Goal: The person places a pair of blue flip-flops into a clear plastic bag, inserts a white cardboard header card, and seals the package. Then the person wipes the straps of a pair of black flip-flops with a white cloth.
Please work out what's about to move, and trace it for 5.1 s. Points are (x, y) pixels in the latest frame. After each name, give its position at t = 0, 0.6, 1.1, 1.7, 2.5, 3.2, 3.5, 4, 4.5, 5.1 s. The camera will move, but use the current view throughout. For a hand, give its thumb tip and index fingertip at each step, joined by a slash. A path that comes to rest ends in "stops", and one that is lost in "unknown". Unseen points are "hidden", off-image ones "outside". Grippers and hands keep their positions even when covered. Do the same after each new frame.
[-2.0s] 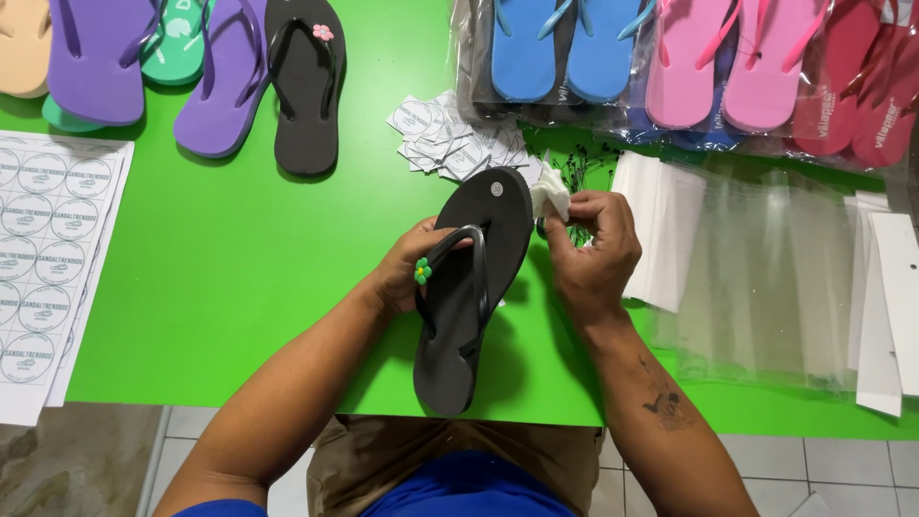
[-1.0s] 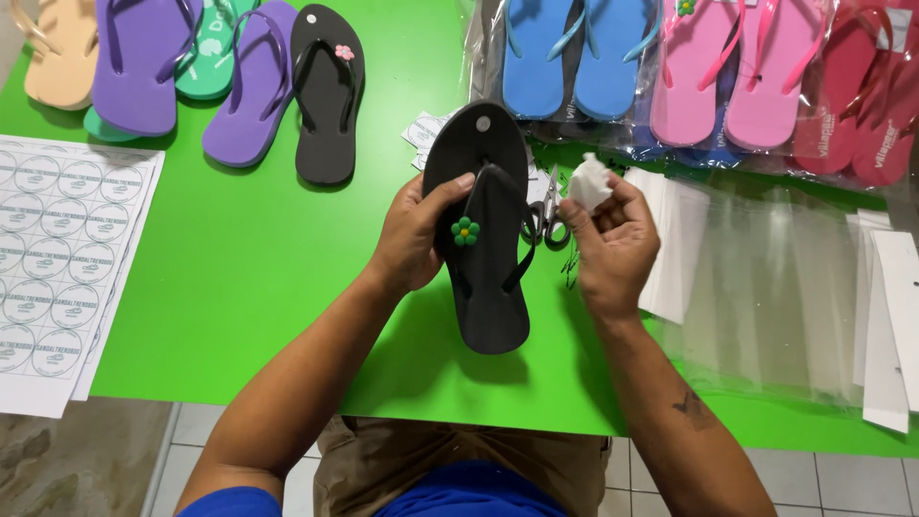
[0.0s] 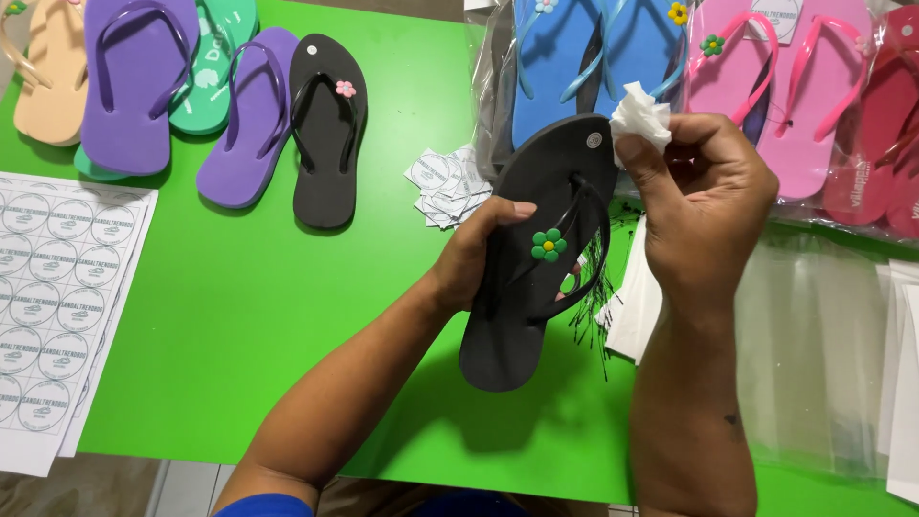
black flip-flop with green flower: (538, 247) (545, 284) (542, 262) (534, 249) (535, 232) (540, 234) (538, 224) (520, 206) (492, 180) (507, 194)
crumpled white cloth: (640, 118) (573, 193) (684, 128) (659, 148) (607, 159) (616, 167) (589, 185) (652, 145) (534, 203) (498, 209)
left hand: (526, 211)/(574, 225) (571, 286)/(568, 253) (552, 260)/(568, 232) (553, 220)/(568, 223) (502, 159)/(577, 177) (500, 150)/(558, 156) (493, 150)/(555, 156) (456, 138)/(551, 149) (421, 141)/(508, 128) (446, 159)/(519, 169)
right hand: (623, 133)/(648, 131) (565, 205)/(593, 204) (662, 140)/(704, 150) (636, 162)/(669, 169) (601, 180)/(617, 175) (600, 193)/(627, 182) (570, 205)/(600, 200) (638, 161)/(672, 162) (522, 209)/(531, 200) (505, 223)/(520, 224)

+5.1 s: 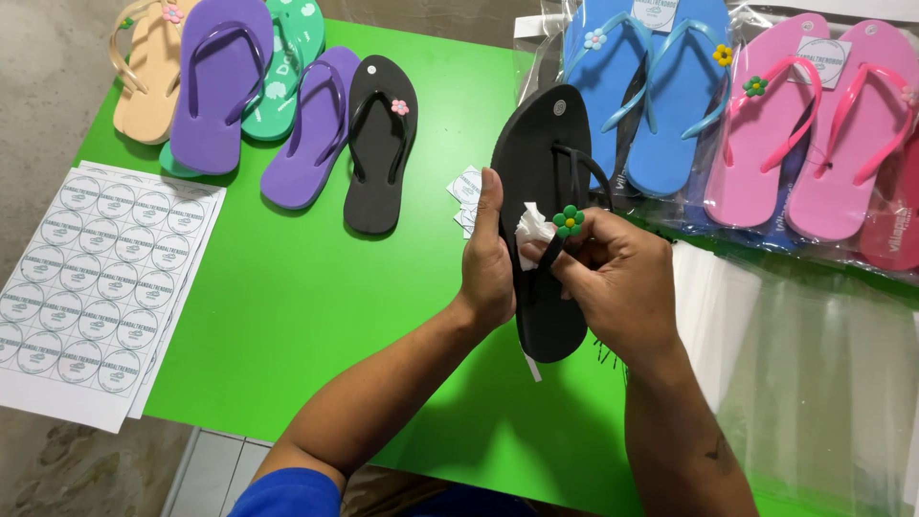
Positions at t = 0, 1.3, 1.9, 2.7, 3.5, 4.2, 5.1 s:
black flip-flop with green flower: (546, 218) (548, 224) (544, 220) (550, 223) (543, 216) (510, 192) (468, 169)
crumpled white cloth: (536, 231) (619, 186) (588, 211) (652, 176) (573, 208) (553, 232) (543, 233)
left hand: (492, 183)/(558, 197) (553, 232)/(563, 215) (540, 238)/(533, 219) (576, 253)/(565, 225) (539, 245)/(539, 220) (499, 178)/(509, 144) (468, 154)/(482, 140)
right hand: (542, 245)/(555, 247) (606, 197)/(634, 199) (574, 222)/(605, 218) (635, 178)/(669, 190) (558, 213)/(588, 218) (555, 241)/(562, 230) (549, 248)/(552, 236)

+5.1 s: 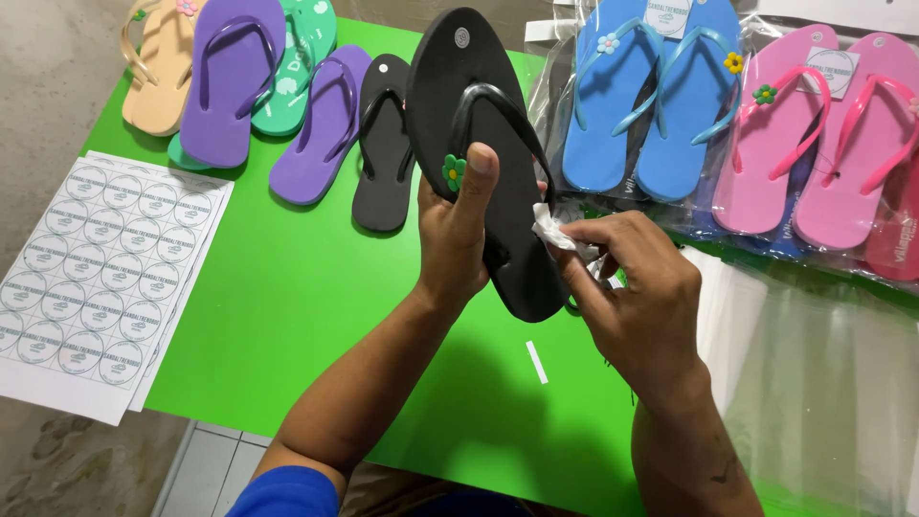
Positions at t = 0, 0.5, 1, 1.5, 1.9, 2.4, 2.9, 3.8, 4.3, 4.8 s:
black flip-flop with green flower: (485, 165) (447, 154) (430, 148) (441, 156) (502, 179) (555, 198) (610, 233) (561, 275) (520, 216) (443, 161)
crumpled white cloth: (557, 231) (511, 302) (519, 267) (521, 273) (670, 188) (760, 186) (689, 212) (725, 179) (597, 216) (564, 244)
left hand: (487, 149)/(499, 137) (412, 125)/(422, 86) (363, 125)/(429, 103) (362, 125)/(445, 112) (432, 120)/(523, 128) (574, 204)/(576, 137) (581, 271)/(630, 179) (574, 208)/(589, 220) (504, 138)/(535, 153) (410, 82)/(446, 104)
right hand: (563, 247)/(566, 235) (527, 319)/(514, 305) (521, 271)/(531, 265) (523, 281)/(534, 265) (645, 190)/(679, 198) (738, 184)/(758, 187) (662, 214)/(687, 214) (704, 187)/(721, 180) (580, 231)/(588, 217) (560, 254)/(557, 243)

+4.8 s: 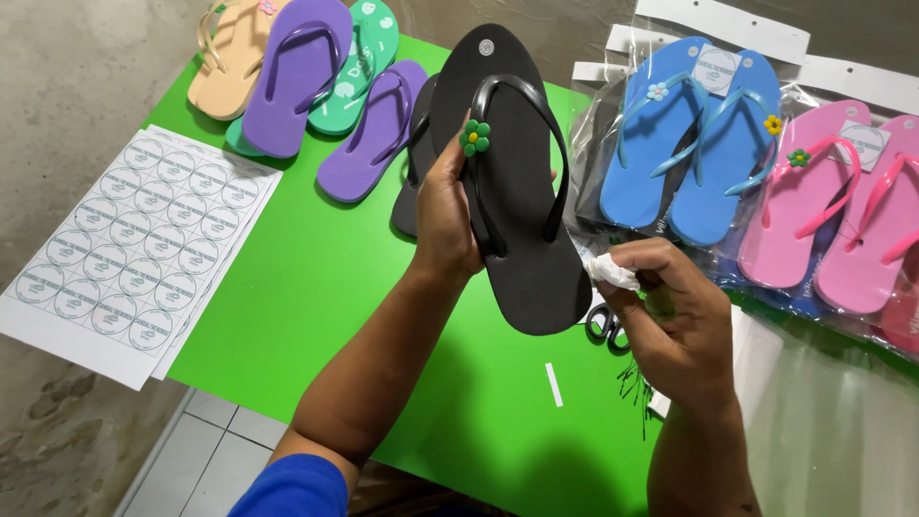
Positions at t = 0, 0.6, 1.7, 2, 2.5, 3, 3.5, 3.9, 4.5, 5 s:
black flip-flop with green flower: (510, 180) (471, 164) (487, 168) (482, 169) (474, 174) (502, 168) (512, 246) (441, 297) stops
crumpled white cloth: (612, 271) (615, 256) (629, 244) (614, 268) (618, 255) (716, 240) (622, 318) (598, 329) (594, 334) (588, 334)
left hand: (493, 105)/(521, 129) (408, 123)/(473, 103) (453, 171)/(490, 135) (448, 168)/(465, 129) (525, 214)/(459, 172) (466, 197)/(456, 141) (520, 188)/(496, 159) (464, 235)/(445, 199) outside (487, 196)/(436, 173)
right hand: (606, 280)/(606, 270) (596, 272)/(620, 255) (607, 249)/(630, 243) (593, 280)/(613, 270) (600, 259)/(619, 261) (699, 235)/(716, 243) (608, 318)/(617, 318) (585, 326)/(596, 327) (580, 333)/(592, 333) (575, 335)/(586, 337)

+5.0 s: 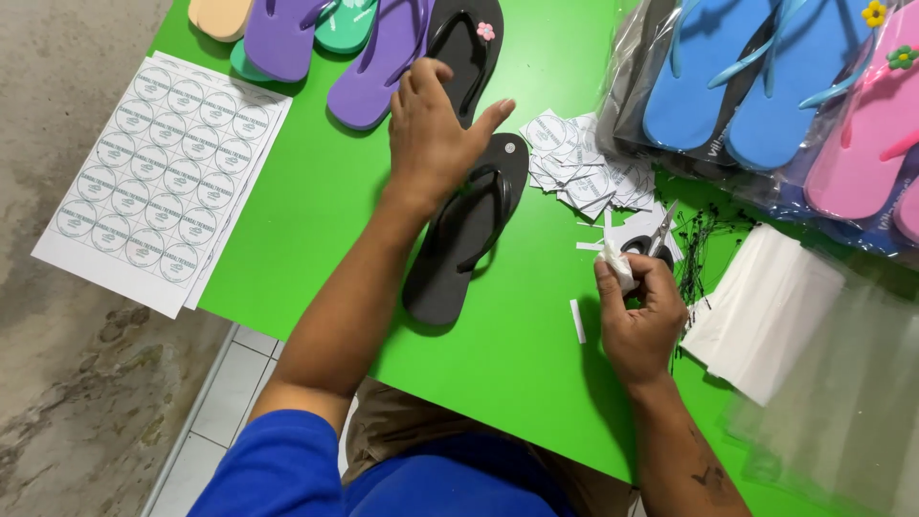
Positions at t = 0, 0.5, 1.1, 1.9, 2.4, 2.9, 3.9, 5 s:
black flip-flop with pink flower: (461, 60) (473, 12) (860, 111) (707, 154) (749, 167) (727, 223) (769, 193) (706, 156)
crumpled white cloth: (617, 263) (626, 264) outside (833, 138) (868, 143) (781, 195) (880, 136) (844, 133)
left hand: (509, 107)/(452, 82) (490, 88)/outside (709, 243)/(747, 104) (712, 123)/(709, 88) (728, 179)/(753, 97) (725, 229)/(768, 180) (738, 207)/(779, 143) (664, 104)/(685, 68)
right hand: (603, 264)/(615, 265) (613, 263)/(622, 264) (912, 115)/outside (819, 130)/(820, 134) (863, 141)/(854, 142) (766, 199)/(792, 183) (850, 139)/(886, 162) (818, 127)/(843, 155)

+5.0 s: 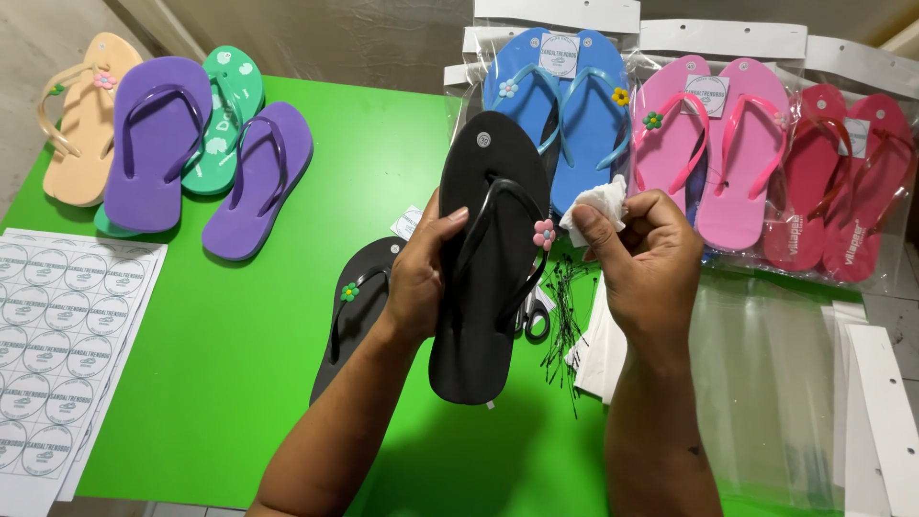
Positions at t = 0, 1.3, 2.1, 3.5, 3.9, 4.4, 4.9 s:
black flip-flop with pink flower: (488, 256) (516, 270) (494, 252) (436, 207) (409, 192) (373, 190) (350, 194)
crumpled white cloth: (597, 208) (519, 251) (577, 209) (527, 244) (440, 294) (458, 278) (498, 241)
left hand: (464, 210)/(474, 179) (468, 235)/(485, 210) (442, 207)/(481, 191) (371, 180)/(468, 162) (390, 234)/(358, 199) (309, 204)/(367, 148) (279, 205)/(344, 145)
right hand: (577, 207)/(605, 223) (529, 256)/(538, 250) (557, 220)/(580, 219) (518, 255)/(528, 240) (436, 305)/(452, 298) (453, 291)/(466, 278) (480, 251)/(499, 247)

